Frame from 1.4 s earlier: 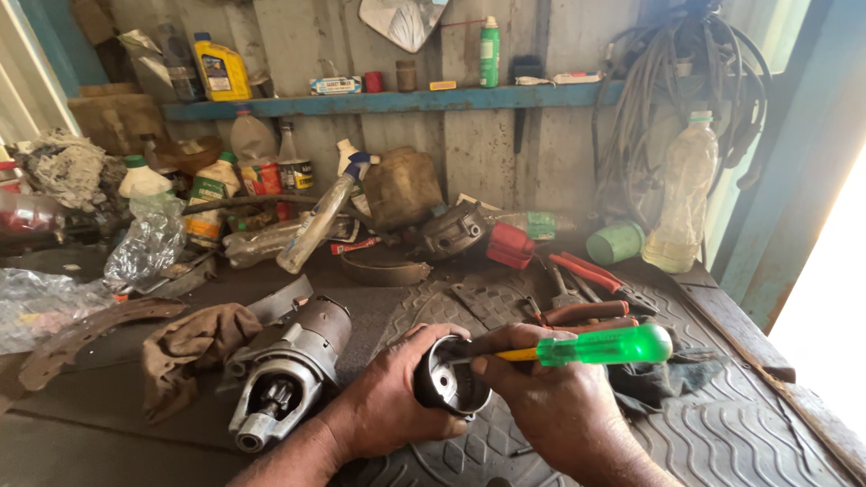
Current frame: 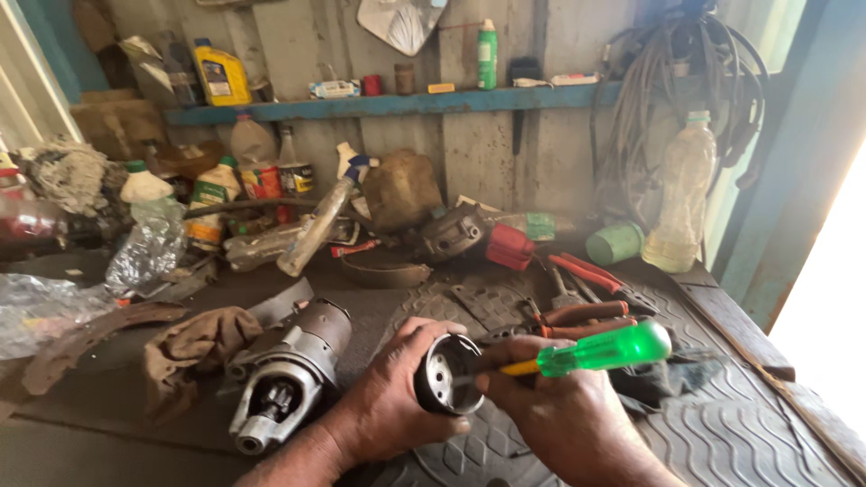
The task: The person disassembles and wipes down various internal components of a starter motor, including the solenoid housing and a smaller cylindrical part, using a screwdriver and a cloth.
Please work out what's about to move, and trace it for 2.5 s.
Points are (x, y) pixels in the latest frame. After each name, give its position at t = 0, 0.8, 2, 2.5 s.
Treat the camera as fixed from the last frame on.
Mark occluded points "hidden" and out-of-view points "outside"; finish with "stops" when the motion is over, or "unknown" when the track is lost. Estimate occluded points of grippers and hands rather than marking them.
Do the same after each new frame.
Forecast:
green-handled screwdriver: (575, 356) (569, 357) (575, 360) (577, 374)

